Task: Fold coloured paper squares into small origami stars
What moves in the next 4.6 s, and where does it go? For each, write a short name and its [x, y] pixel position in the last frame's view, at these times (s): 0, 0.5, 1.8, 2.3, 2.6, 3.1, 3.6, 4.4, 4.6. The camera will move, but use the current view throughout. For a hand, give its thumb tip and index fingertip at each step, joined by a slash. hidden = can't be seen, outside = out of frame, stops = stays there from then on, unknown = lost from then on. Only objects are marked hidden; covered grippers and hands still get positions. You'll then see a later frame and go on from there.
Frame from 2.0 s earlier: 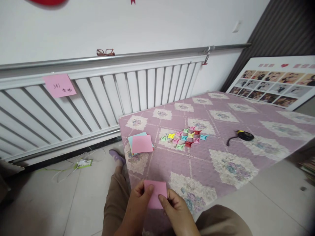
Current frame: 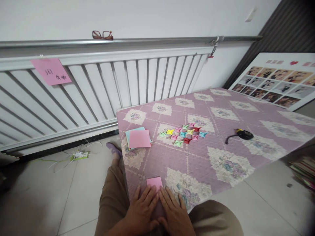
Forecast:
pink folded origami paper: [155, 185] [156, 187] [156, 188] [153, 187] [156, 188] [155, 196] stops
left hand: [158, 223]/[159, 194] [158, 225]/[159, 195] [151, 228]/[152, 197] [154, 227]/[153, 198] [157, 235]/[152, 197] [146, 199]/[147, 188] [152, 199]/[152, 185] [152, 199]/[152, 185] [152, 199]/[152, 190]
right hand: [162, 216]/[156, 193] [166, 207]/[161, 185] [170, 186]/[170, 173] [155, 189]/[152, 173] [159, 181]/[156, 178] [163, 189]/[164, 194] [158, 192]/[155, 180] [160, 189]/[157, 189] [160, 190]/[158, 192]

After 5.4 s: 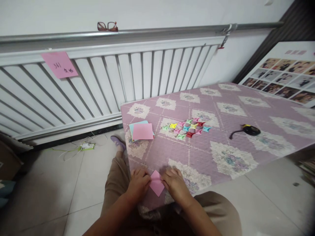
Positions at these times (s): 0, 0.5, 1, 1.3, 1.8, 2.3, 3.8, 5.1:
left hand: [149, 180]/[151, 181] [149, 182]/[150, 185] [149, 186]/[149, 187] [149, 185]/[148, 187] [159, 195]/[161, 188] [161, 209]/[161, 189] [155, 204]/[156, 188] [150, 220]/[158, 193]
right hand: [162, 179]/[162, 182] [163, 183]/[162, 185] [162, 185]/[161, 186] [163, 186]/[160, 184] [162, 187]/[160, 186] [166, 189]/[160, 184] [159, 194]/[157, 185] [162, 177]/[161, 178]

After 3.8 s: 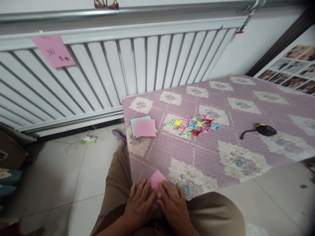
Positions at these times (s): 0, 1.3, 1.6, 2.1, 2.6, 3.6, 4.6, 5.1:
left hand: [156, 205]/[157, 189] [150, 221]/[159, 194] [155, 219]/[158, 193] [159, 217]/[162, 192] [158, 216]/[161, 192] [154, 192]/[161, 186] [153, 192]/[160, 189] [152, 196]/[159, 194]
right hand: [161, 195]/[158, 185] [164, 177]/[163, 178] [166, 179]/[166, 182] [165, 181]/[164, 175] [164, 185]/[164, 187] [165, 192]/[161, 188] [167, 193]/[161, 189] [173, 197]/[164, 190]

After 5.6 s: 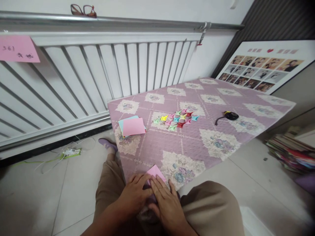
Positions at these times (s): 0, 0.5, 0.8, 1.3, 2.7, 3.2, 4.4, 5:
left hand: [150, 197]/[154, 189] [146, 214]/[157, 189] [146, 214]/[157, 189] [150, 218]/[153, 183] [149, 181]/[148, 171] [149, 181]/[148, 172] [148, 170]/[149, 172] [148, 183]/[149, 183]
right hand: [152, 200]/[148, 181] [168, 196]/[164, 182] [159, 181]/[157, 183] [158, 180]/[158, 182] [160, 179]/[161, 173] [160, 179]/[160, 172] [160, 171]/[159, 173] [161, 184]/[156, 181]

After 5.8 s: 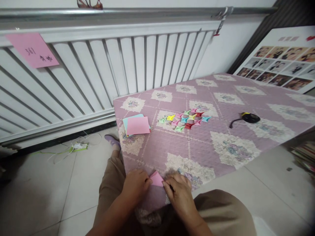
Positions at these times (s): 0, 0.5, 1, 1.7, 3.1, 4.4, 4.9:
left hand: [150, 179]/[147, 182] [151, 179]/[147, 182] [151, 179]/[147, 182] [151, 179]/[146, 182] [155, 196]/[158, 182] [159, 202]/[159, 182] [148, 183]/[151, 184]
right hand: [164, 181]/[166, 186] [164, 179]/[168, 187] [163, 179]/[168, 186] [158, 186]/[153, 180] [164, 195]/[158, 185] [165, 174]/[160, 170] [160, 186]/[155, 179]

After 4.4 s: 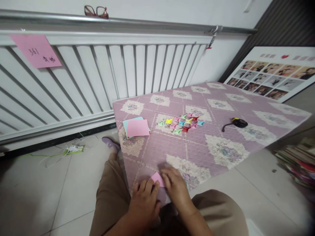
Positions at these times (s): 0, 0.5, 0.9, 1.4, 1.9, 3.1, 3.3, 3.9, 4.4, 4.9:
pink folded origami paper: [157, 179] [156, 180] [154, 179] [155, 178] [155, 175] [159, 189] [160, 196] [158, 204] stops
left hand: [159, 202]/[159, 183] [149, 183]/[151, 185] [150, 185]/[152, 184] [151, 181]/[152, 183] [149, 183]/[157, 178] [156, 197]/[160, 199] [157, 202]/[161, 205] [156, 215]/[161, 218] [155, 210]/[152, 210] [157, 214]/[151, 207]
right hand: [165, 174]/[160, 171] [160, 186]/[155, 180] [160, 185]/[155, 181] [158, 181]/[156, 181] [160, 176]/[160, 181] [166, 191]/[164, 194] [165, 197]/[160, 199] [162, 201]/[159, 209] [173, 208]/[163, 215] [172, 208]/[158, 211]

